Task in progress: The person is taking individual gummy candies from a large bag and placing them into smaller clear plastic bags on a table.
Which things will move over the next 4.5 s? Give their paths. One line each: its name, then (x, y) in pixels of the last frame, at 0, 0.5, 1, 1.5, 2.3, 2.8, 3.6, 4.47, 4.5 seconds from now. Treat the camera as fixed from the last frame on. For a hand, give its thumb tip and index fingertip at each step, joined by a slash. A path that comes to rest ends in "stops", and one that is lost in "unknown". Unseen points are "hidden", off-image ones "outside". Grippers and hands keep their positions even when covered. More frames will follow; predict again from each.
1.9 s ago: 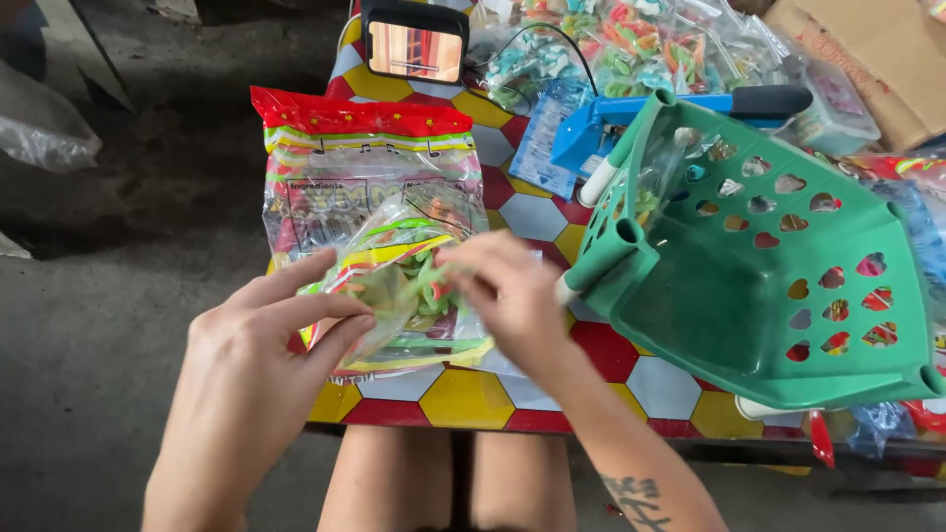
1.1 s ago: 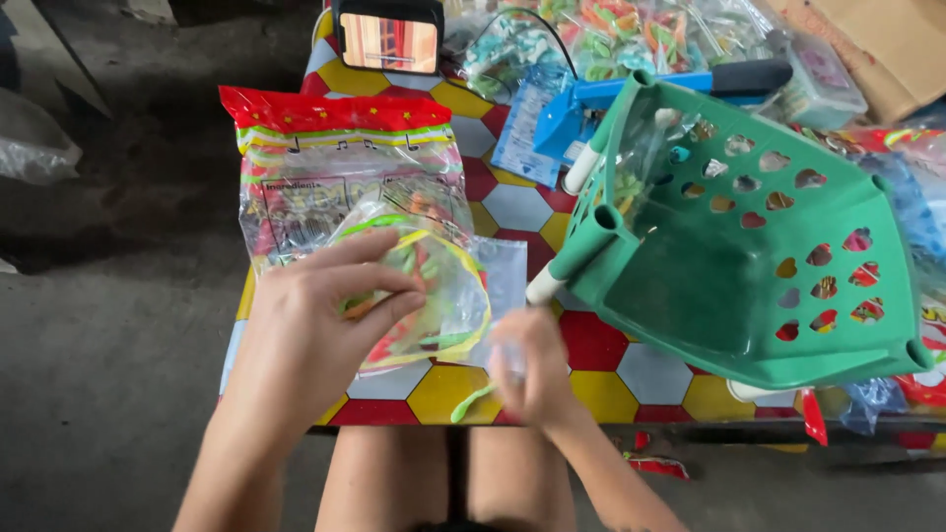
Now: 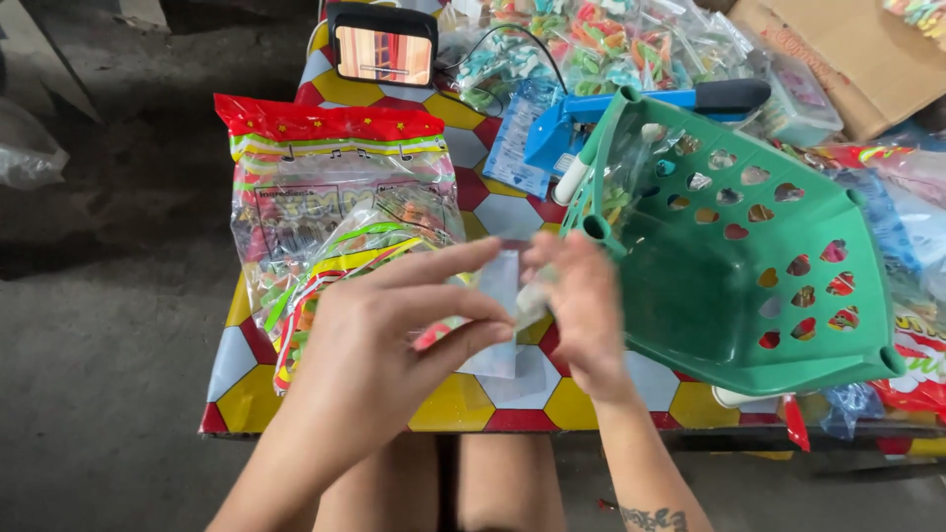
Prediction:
small clear plastic bag: (466, 328) (650, 307) (625, 185) stops
small clear plastic bag: hidden hidden hidden (492, 309) (526, 323) (481, 453) (180, 431) (379, 308) (391, 305)
left hand: (504, 328)/(501, 328) (561, 344)/(554, 272) (467, 369)/(477, 346) (465, 367)/(472, 382) (530, 355)/(530, 319) (479, 462)/(497, 446) outside/(46, 455) (376, 344)/(375, 339) (398, 339)/(395, 336)
right hand: (554, 344)/(572, 235) (595, 345)/(607, 303) (596, 236)/(601, 228) (589, 236)/(649, 184) (665, 240)/(740, 172) (506, 440)/(506, 439) (358, 284)/(391, 300) (453, 281)/(448, 245) (451, 278)/(447, 242)

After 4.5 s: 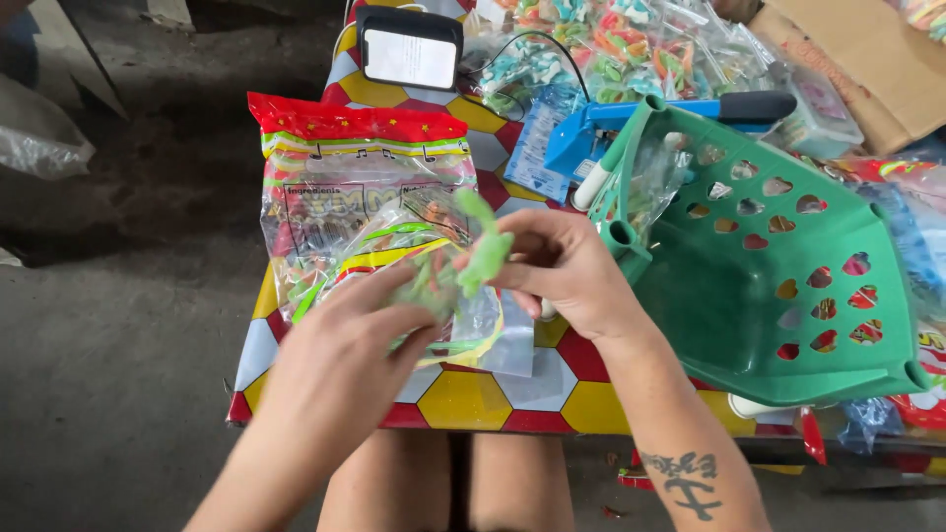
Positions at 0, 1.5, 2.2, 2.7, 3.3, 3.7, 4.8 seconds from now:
small clear plastic bag: (424, 300) (356, 310) (381, 305) (375, 314) (395, 305) (436, 311) (435, 320)
bunch of red and green gummy worms: hidden hidden (434, 291) (428, 282) (468, 268) (438, 275) (404, 277)
left hand: (434, 332)/(431, 329) (349, 302)/(353, 291) (373, 307)/(374, 297) (366, 316)/(370, 309) (395, 317)/(393, 307) (434, 327)/(438, 314) (423, 327)/(429, 313)
right hand: (489, 274)/(487, 240) (418, 316)/(412, 310) (431, 275)/(422, 275) (428, 289)/(427, 285) (501, 272)/(487, 255) (472, 287)/(453, 275) (421, 274)/(429, 256)

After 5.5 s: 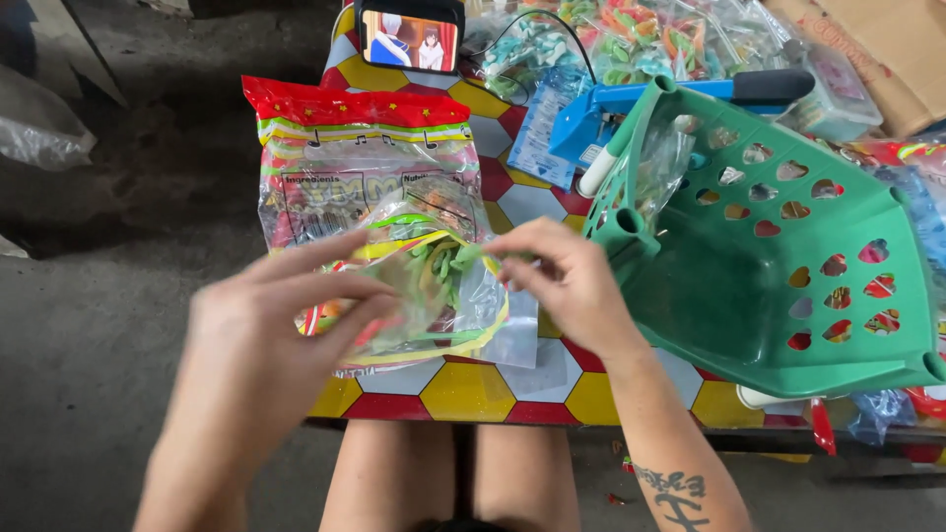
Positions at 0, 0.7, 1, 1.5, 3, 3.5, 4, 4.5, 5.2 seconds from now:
small clear plastic bag: (392, 303) (363, 307) (377, 303) (379, 303) (440, 312) (439, 315) (503, 316) (727, 218) (672, 192)
bunch of green gummy worms: (440, 263) (437, 272) (442, 269) (456, 283) (463, 276) hidden hidden hidden hidden
left hand: (386, 306)/(388, 297) (358, 305)/(358, 290) (367, 299)/(368, 288) (369, 298)/(367, 286) (455, 311)/(458, 304) (464, 285)/(461, 269) (566, 263)/(559, 266) (499, 393)/(508, 373) (517, 363)/(503, 358)
right hand: (502, 263)/(482, 250) (468, 309)/(450, 308) (463, 295)/(446, 282) (464, 302)/(456, 284) (495, 275)/(434, 283) (592, 226)/(577, 192) (471, 405)/(461, 301) (699, 274)/(703, 244) (667, 220)/(753, 169)

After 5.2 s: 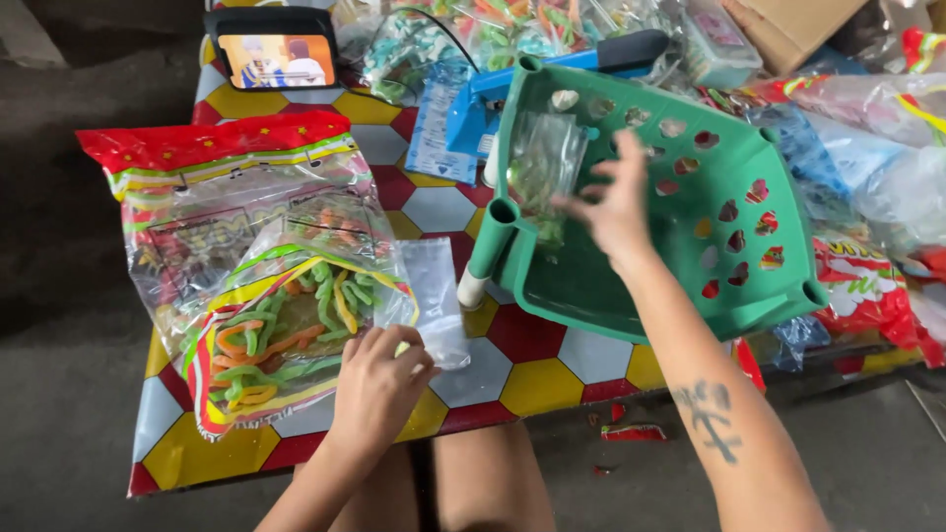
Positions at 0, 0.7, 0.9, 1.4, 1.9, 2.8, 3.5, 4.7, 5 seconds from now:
small clear plastic bag: (429, 307) (387, 444) (360, 487) (133, 452) (150, 385) (309, 332) (289, 357) (262, 359) (182, 380)
bunch of green gummy worms: hidden hidden hidden hidden (319, 311) (275, 239) (255, 230) (282, 239) hidden
left hand: (437, 366)/(420, 364) (382, 472)/(351, 475) (340, 524)/(320, 526) (68, 530)/(74, 511) (94, 393)/(88, 384) (311, 331)/(318, 328) (278, 335)/(282, 328) (274, 339)/(264, 331) (158, 362)/(149, 351)
right hand: (551, 194)/(621, 130) (405, 451)/(416, 433) (365, 478)/(410, 440) (256, 263)/(244, 261) (336, 320)/(314, 303) (286, 244)/(285, 214) (265, 228)/(280, 197) (281, 238)/(293, 215) (347, 337)/(325, 330)

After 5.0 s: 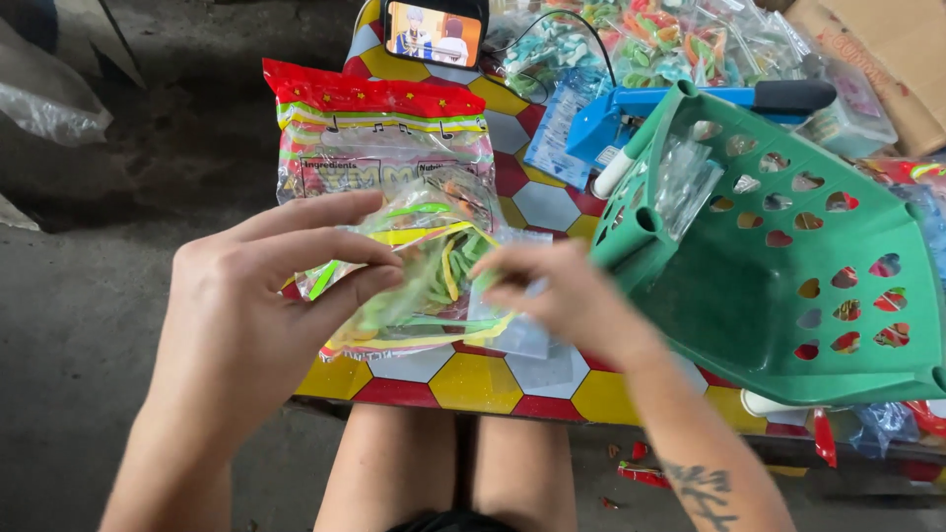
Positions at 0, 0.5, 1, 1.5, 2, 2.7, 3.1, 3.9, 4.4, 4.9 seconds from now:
small clear plastic bag: (392, 293) (373, 292) (382, 291) (433, 291) (464, 286) (390, 285) (394, 289) (454, 294) (442, 297) (384, 285)
bunch of green and yellow gummy worms: (461, 263) (442, 274) (445, 275) (490, 233) (500, 247) hidden hidden hidden hidden hidden
bunch of green gummy worms: hidden hidden hidden hidden hidden (469, 252) (462, 258) (488, 240) (443, 241) hidden
left hand: (394, 270)/(389, 259) (374, 276)/(369, 265) (385, 280)/(377, 273) (442, 294)/(444, 294) (476, 294)/(479, 292) (390, 265)/(382, 252) (397, 275)/(388, 259) (463, 305)/(473, 305) (457, 297)/(457, 285) (383, 269)/(376, 255)
right hand: (486, 298)/(468, 287) (441, 288)/(450, 285) (442, 279)/(442, 265) (520, 234)/(515, 214) (515, 248)/(509, 251) (477, 303)/(451, 273) (465, 294)/(458, 285) (511, 237)/(498, 217) (448, 243)/(436, 227) (464, 279)/(455, 287)

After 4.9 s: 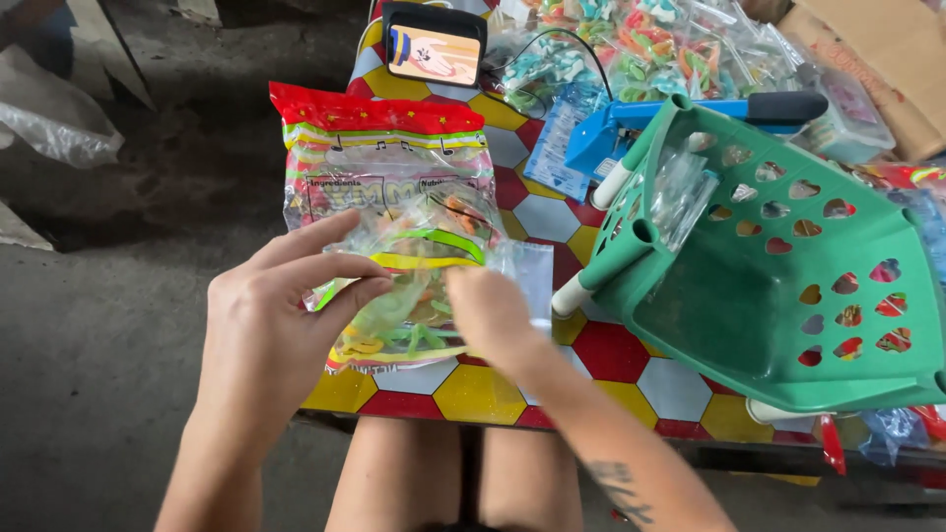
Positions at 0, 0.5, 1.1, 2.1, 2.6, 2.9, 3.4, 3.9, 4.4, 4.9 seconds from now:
small clear plastic bag: (384, 299) (401, 303) (459, 291) (670, 203) (664, 200) (671, 198) (669, 185) (679, 192) stops
small clear plastic bag: hidden hidden hidden (520, 299) (520, 299) (520, 299) (520, 293) (561, 381) (479, 430) (297, 386)
left hand: (383, 283)/(377, 269) (404, 293)/(401, 281) (463, 274)/(458, 264) (513, 363)/(523, 341) (508, 362)/(505, 360) (513, 353)/(508, 357) (532, 328)/(532, 332) (574, 385)/(589, 373) (465, 448)/(437, 459) (229, 463)/(237, 436)
right hand: (464, 291)/(455, 299) (470, 286)/(456, 276) (522, 279)/(517, 224) (634, 272)/(631, 253) (630, 242)/(698, 198) (630, 241)/(701, 203) (651, 224)/(685, 191) (601, 383)/(588, 361) (517, 379)/(511, 396) (369, 338)/(353, 323)

